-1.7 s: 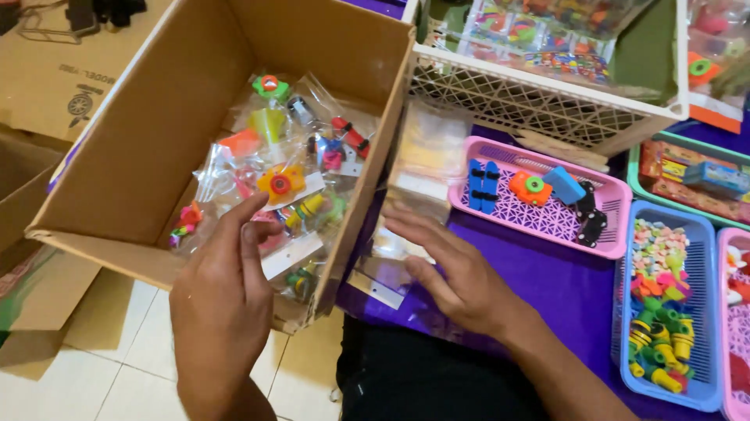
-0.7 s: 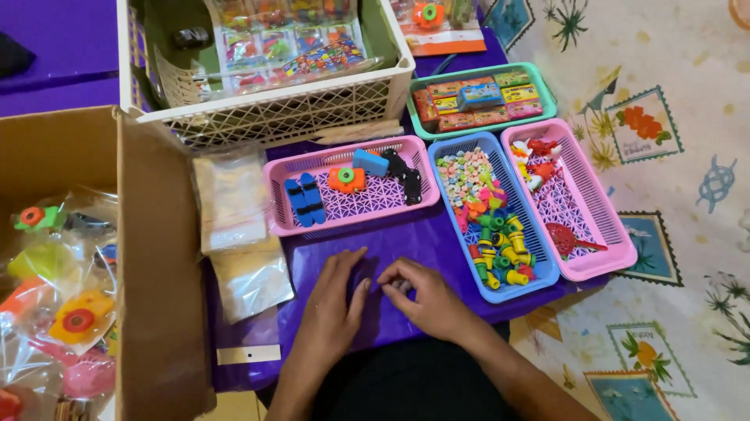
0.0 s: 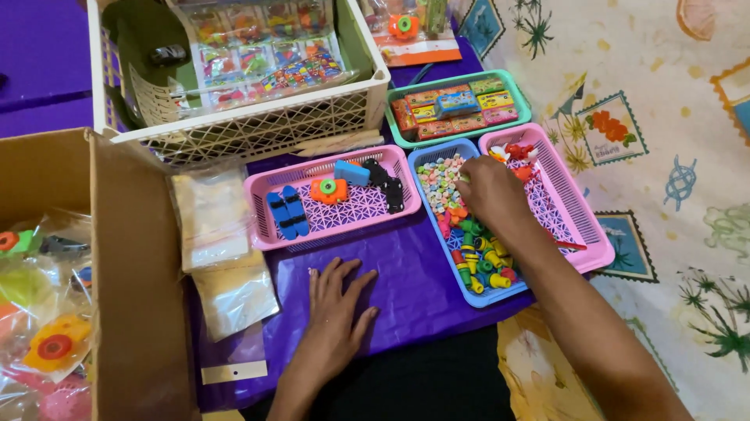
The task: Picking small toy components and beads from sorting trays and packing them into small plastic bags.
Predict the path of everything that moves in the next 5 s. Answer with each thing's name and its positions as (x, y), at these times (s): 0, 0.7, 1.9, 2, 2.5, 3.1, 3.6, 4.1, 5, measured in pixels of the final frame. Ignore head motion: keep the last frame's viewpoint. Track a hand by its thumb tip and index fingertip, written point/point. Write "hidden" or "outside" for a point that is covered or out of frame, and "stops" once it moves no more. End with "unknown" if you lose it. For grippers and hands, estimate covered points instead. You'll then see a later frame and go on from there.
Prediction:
left hand: (374, 309)/(374, 273) (375, 311)/(378, 271) (376, 313)/(379, 271) (376, 313)/(379, 271) (376, 313)/(379, 271) (379, 315)/(379, 271) (381, 318)/(379, 273) (381, 316)/(382, 273) (331, 272)/(351, 255)
right hand: (459, 184)/(468, 180) (469, 217)/(452, 218) (478, 216)/(476, 215) (479, 217)/(482, 224) (466, 209)/(487, 219) (461, 202)/(470, 209) (453, 197)/(457, 193) (451, 198)/(455, 199) (453, 187)/(448, 183)

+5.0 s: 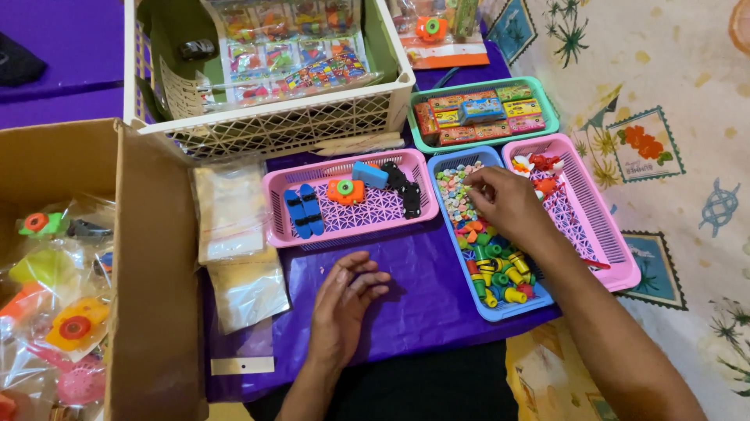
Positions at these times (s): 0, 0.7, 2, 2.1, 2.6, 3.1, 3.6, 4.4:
green bead: hidden (376, 288) (384, 284) (382, 283) (382, 286) (378, 285) (378, 283) (382, 274)
peach bead: hidden hidden (398, 282) (391, 291) (383, 296) (381, 297) (381, 293) (386, 284)
left hand: (343, 273)/(364, 256) (367, 251)/(405, 231) (364, 242)/(418, 226) (365, 239)/(418, 225) (357, 244)/(407, 223) (352, 245)/(401, 220) (353, 243)/(400, 219) (364, 237)/(407, 216)
right hand: (471, 193)/(466, 189) (403, 269)/(397, 251) (398, 287)/(391, 276) (395, 297)/(388, 281) (470, 216)/(467, 204) (466, 195)/(461, 188) (468, 198)/(471, 193) (442, 222)/(441, 217)

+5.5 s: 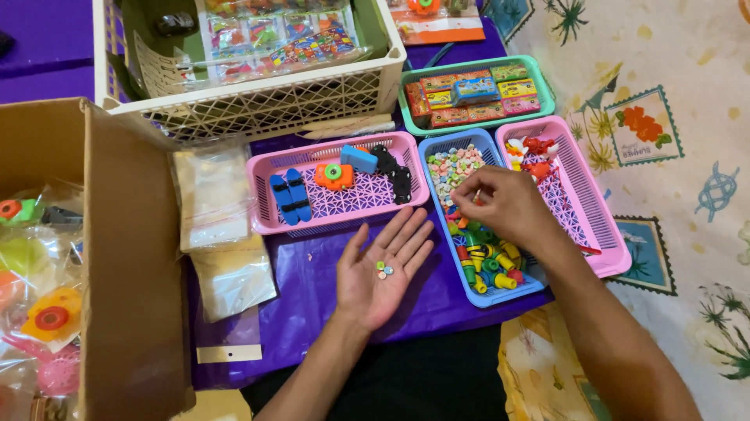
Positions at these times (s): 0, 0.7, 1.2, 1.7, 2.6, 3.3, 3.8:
left hand: (363, 227)/(410, 207) (400, 245)/(402, 203) (386, 239)/(409, 207) (393, 237)/(421, 213) (392, 239)/(421, 220) (392, 237)/(420, 220) (386, 240)/(414, 220)
right hand: (457, 203)/(459, 196) (479, 180)/(481, 177) (477, 188)/(480, 186) (459, 199)/(454, 194) (464, 191)/(463, 187) (427, 231)/(422, 227) (460, 193)/(461, 188)

